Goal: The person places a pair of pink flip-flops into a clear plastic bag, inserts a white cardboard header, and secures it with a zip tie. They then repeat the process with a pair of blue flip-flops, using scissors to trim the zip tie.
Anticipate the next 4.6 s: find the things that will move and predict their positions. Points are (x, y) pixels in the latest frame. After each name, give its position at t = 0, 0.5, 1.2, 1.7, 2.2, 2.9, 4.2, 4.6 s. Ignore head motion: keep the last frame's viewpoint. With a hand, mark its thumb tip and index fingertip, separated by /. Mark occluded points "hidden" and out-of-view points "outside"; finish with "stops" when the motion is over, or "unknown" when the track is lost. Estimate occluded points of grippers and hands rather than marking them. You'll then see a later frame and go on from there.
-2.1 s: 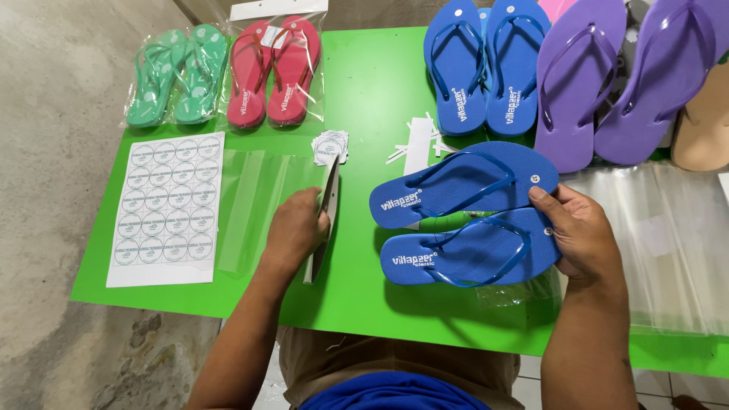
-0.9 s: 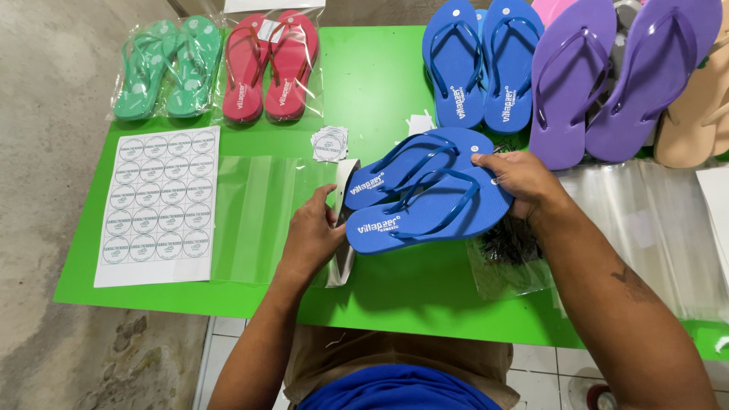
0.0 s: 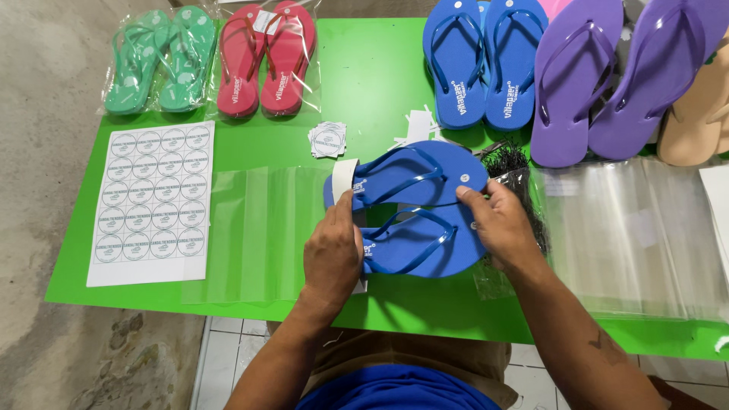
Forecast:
blue flip-flop: (410, 177) (392, 193) (390, 197) (396, 210) (397, 205) (391, 218) (397, 232) (390, 229)
blue flip-flop: (410, 241) (404, 253) (407, 260) (417, 274) (422, 268) (416, 275) (382, 273) (363, 268)
clear plastic bag with white header: (277, 233) (278, 235) (281, 230) (295, 247) (297, 239) (305, 243) (308, 230) (305, 236)
left hand: (349, 224)/(345, 189) (360, 228)/(353, 191) (358, 248)/(347, 204) (384, 245)/(369, 201) (379, 220)/(368, 179) (396, 245)/(393, 202) (367, 309)/(341, 271) (375, 314)/(354, 277)
right hand: (464, 188)/(458, 184) (456, 198)/(456, 182) (455, 219)/(458, 189) (462, 232)/(465, 206) (463, 232)/(467, 200) (452, 232)/(451, 208) (434, 278)/(432, 259) (410, 276)/(421, 257)

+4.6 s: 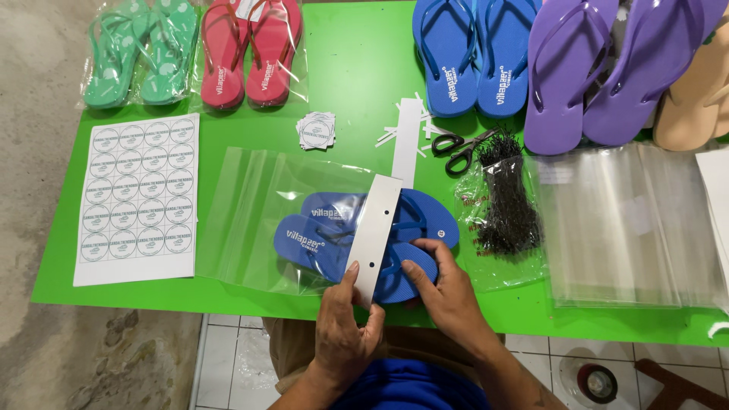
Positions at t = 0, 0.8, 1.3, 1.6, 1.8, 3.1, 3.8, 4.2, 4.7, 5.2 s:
blue flip-flop: (385, 218) (388, 224) (391, 221) (392, 217) (377, 210) (344, 211) (351, 213) (362, 218) (359, 209) (351, 210)
blue flip-flop: (355, 257) (358, 263) (358, 263) (358, 263) (358, 263) (329, 267) (306, 258) (305, 258) (285, 253) (289, 258)
clear plastic bag with white header: (298, 225) (302, 219) (302, 218) (302, 219) (307, 213) (306, 223) (322, 231) (324, 237) (321, 229) (328, 237)
left hand: (371, 303)/(349, 267) (388, 228)/(369, 161) (385, 221)/(375, 164) (392, 222)/(387, 167) (403, 227)/(396, 169) (356, 320)/(347, 321) (380, 338)/(370, 339) (386, 347)/(377, 349) (405, 294)/(398, 278) (403, 294)/(406, 253)
right hand: (406, 264)/(417, 245) (434, 237)/(452, 227) (431, 239)/(429, 225) (431, 232)/(429, 219) (424, 229)/(427, 215) (403, 282)/(394, 285) (380, 293)/(374, 289) (392, 304)/(383, 289) (417, 293)/(444, 245) (415, 277)/(424, 245)

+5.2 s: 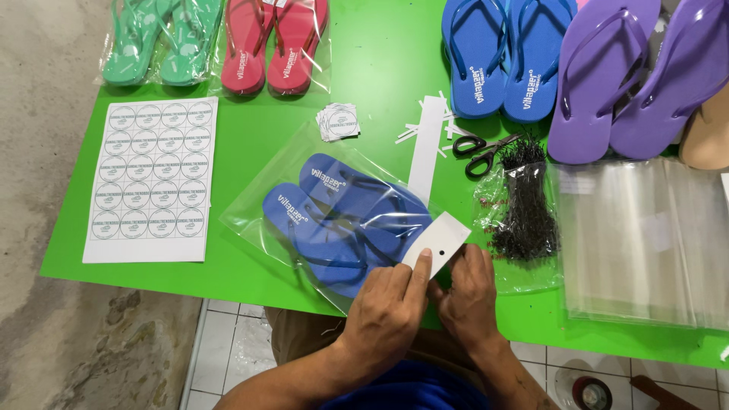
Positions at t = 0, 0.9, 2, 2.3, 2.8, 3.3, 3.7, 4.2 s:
blue flip-flop: (367, 203) (342, 199) (345, 199) (344, 199) (339, 203) (345, 201) stops
blue flip-flop: (325, 243) (324, 249) (322, 241) (320, 239) (306, 246) (314, 249) stops
clear plastic bag with white header: (344, 228) (349, 236) (351, 239) (349, 239) (343, 242) (349, 244) stops
left hand: (417, 289)/(423, 248) (266, 173)/(248, 167) (281, 187)/(269, 195) (281, 189)/(269, 194) (285, 187)/(260, 178) (271, 181)/(254, 169) (263, 182)/(255, 180) (272, 172)/(260, 182)
right hand: (426, 274)/(438, 243) (409, 290)/(407, 243) (401, 280)/(403, 259) (392, 290)/(395, 271) (401, 302)/(382, 275) (383, 286)/(396, 265) (385, 299)/(390, 254) (416, 305)/(417, 317)

